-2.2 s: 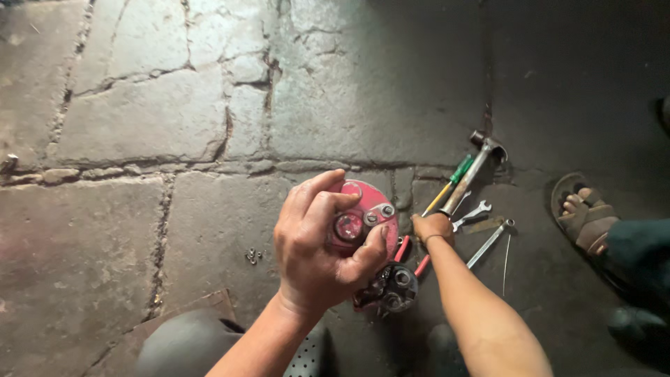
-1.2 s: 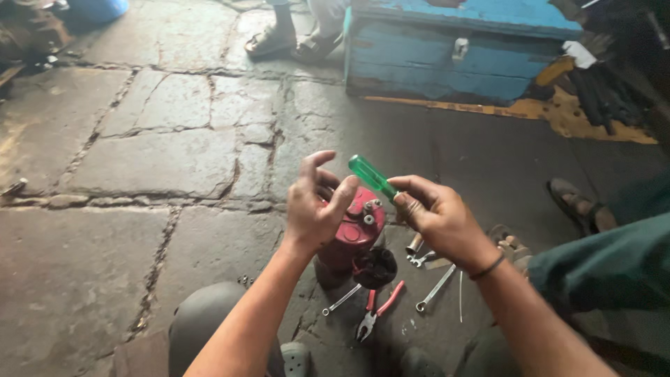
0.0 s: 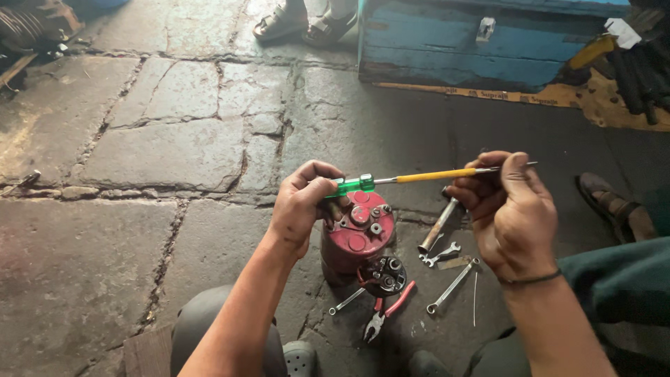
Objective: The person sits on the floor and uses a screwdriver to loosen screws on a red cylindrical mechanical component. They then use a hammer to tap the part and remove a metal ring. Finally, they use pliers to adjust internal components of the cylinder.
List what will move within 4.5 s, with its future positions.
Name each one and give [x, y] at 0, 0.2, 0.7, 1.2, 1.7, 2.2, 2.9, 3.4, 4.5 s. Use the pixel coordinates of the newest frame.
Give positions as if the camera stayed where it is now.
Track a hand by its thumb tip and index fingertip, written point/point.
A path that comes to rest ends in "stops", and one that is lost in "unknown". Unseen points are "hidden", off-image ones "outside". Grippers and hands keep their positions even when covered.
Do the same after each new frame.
green screwdriver handle: [348, 186] [349, 189] [341, 195] [280, 122] [387, 109] [423, 89] [412, 111] [466, 96] [419, 118]
yellow screwdriver shaft: [438, 175] [429, 179] [417, 186] [378, 140] [379, 187] hidden hidden [400, 164] [388, 183]
left hand: [332, 184]/[339, 179] [333, 185]/[339, 181] [331, 186]/[338, 186] [265, 101]/[274, 104] [412, 112]/[375, 107] [445, 88]/[408, 75] [422, 120]/[405, 108] [377, 187]/[381, 178] [380, 208]/[384, 197]
right hand: [524, 153]/[487, 161] [501, 158]/[469, 169] [480, 174]/[456, 177] [517, 147]/[478, 153] [489, 151]/[459, 160] outside [330, 23]/[363, 56] [432, 77]/[422, 87] [454, 66]/[406, 105]

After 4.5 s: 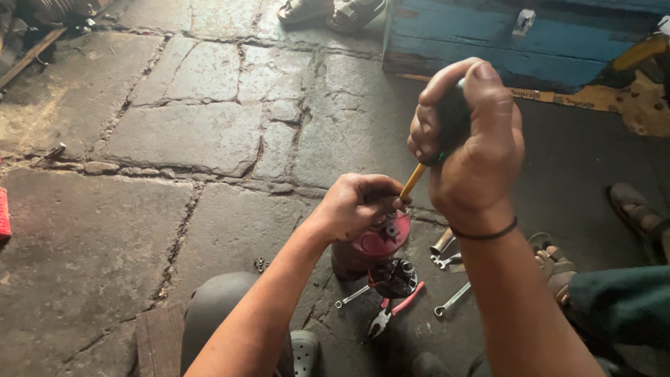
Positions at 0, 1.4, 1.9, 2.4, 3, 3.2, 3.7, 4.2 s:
green screwdriver handle: [450, 117] [438, 103] [439, 106] [456, 111] [439, 111] [444, 118] [446, 106] [442, 109]
right hand: [492, 66]/[438, 103] [401, 137]/[426, 114] [408, 145]/[430, 122] [410, 146]/[432, 125] [416, 153]/[430, 115] [413, 152]/[422, 122] [412, 151]/[426, 115] [408, 152]/[430, 124]

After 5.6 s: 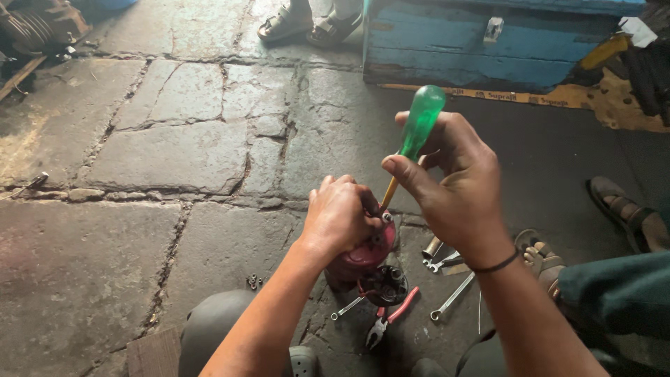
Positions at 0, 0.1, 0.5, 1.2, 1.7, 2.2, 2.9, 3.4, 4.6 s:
green screwdriver handle: [421, 121] [416, 116] [421, 115] [426, 125] [430, 121] [425, 114] [427, 127] [428, 122] [409, 129]
left hand: [379, 227]/[372, 213] [378, 227]/[371, 213] [377, 224]/[373, 213] [375, 228]/[369, 215] [375, 225]/[370, 212] [373, 222]/[370, 209] [372, 223]/[372, 209] [372, 223]/[367, 209] [362, 239]/[372, 212]
right hand: [386, 161]/[402, 119] [390, 158]/[408, 107] [393, 157]/[407, 103] [386, 158]/[402, 112] [389, 158]/[406, 108] [394, 154]/[414, 105] [383, 160]/[401, 110] [382, 154]/[407, 114] [405, 154]/[406, 107]

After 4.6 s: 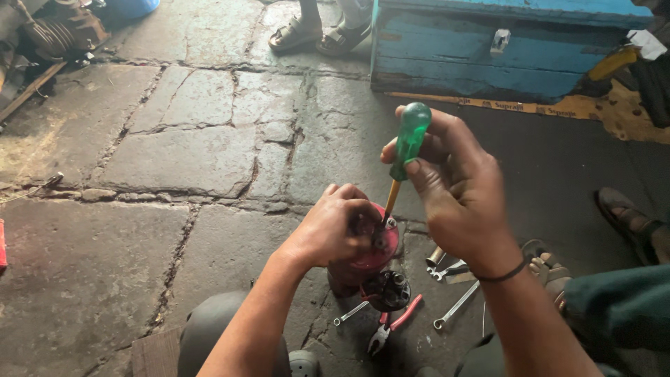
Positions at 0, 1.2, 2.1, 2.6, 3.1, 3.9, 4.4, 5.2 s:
green screwdriver handle: [409, 139] [425, 131] [395, 185] [401, 201] [410, 192] [391, 197] [403, 192] [383, 206]
yellow screwdriver shaft: [393, 197] [418, 199] [437, 259] [466, 276] [470, 283] hidden hidden hidden
thin metal clip with screws: hidden hidden hidden hidden [355, 207] [358, 210] [365, 208] [246, 171]
left hand: [364, 246]/[375, 220] [383, 222]/[369, 214] [376, 229]/[374, 218] [375, 224]/[376, 213] [352, 186]/[359, 181] [356, 189]/[367, 189] [358, 190]/[366, 185] [241, 168]/[251, 166]
right hand: [406, 163]/[407, 119] [424, 151]/[422, 114] [399, 186]/[386, 178] [391, 210]/[389, 206] [395, 201]/[391, 197] [372, 195]/[384, 194] [379, 195]/[383, 197] [362, 208]/[378, 201]

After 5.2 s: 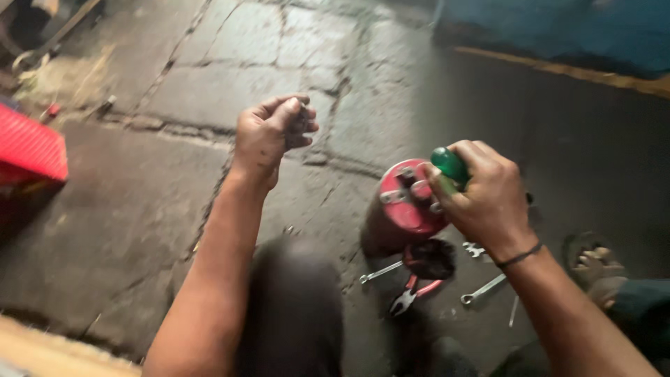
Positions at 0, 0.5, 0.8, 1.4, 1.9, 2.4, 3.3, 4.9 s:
green screwdriver handle: [449, 165] [468, 184] [459, 182] [446, 168] [657, 138] [644, 140] [635, 147] hidden
yellow screwdriver shaft: hidden hidden hidden hidden [545, 165] [528, 168] [531, 165] hidden
small red end cap: [421, 191] [421, 191] [421, 191] [421, 191] [421, 191] [430, 191] [406, 128] [263, 245]
thin metal clip with screws: [305, 108] [279, 250] [277, 246] [272, 236] hidden hidden hidden hidden
left hand: [296, 106]/[307, 105] [274, 243]/[278, 247] [274, 241]/[273, 242] [266, 148]/[262, 161] [413, 200]/[416, 166] [428, 204]/[434, 179] [389, 110]/[415, 128] [257, 224]/[247, 227]
right hand: [424, 165]/[444, 159] [446, 181]/[448, 176] [440, 181]/[448, 184] [433, 165]/[442, 157] outside/[625, 118] outside/[615, 124] outside/[618, 125] unknown

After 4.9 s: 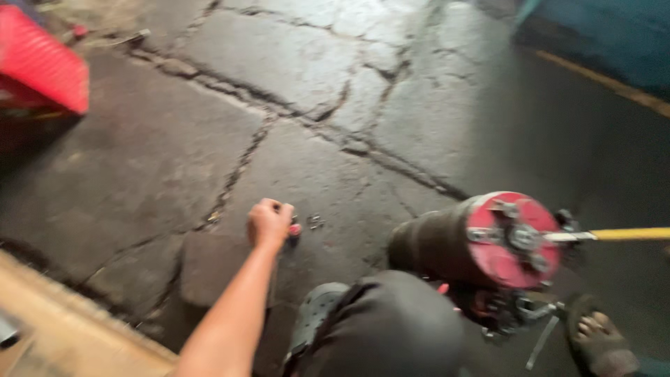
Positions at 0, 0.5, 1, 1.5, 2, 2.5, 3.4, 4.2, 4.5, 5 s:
yellow screwdriver shaft: hidden [627, 217] [641, 222] [633, 231] [630, 233] [620, 269] [616, 274] [591, 259] [585, 257] [583, 254]
red cylindrical starter motor: [484, 242] [484, 242] [491, 262] [486, 258] [484, 259] [486, 244] [473, 224] [472, 211] stops
left hand: [291, 207]/[280, 208] [519, 161]/[512, 145] [585, 232]/[569, 218] [578, 246]/[562, 231] [573, 242]/[560, 231] [552, 179]/[531, 175] [502, 160]/[505, 164] [513, 152]/[518, 159] [510, 148]/[515, 157] [510, 146]/[517, 154]

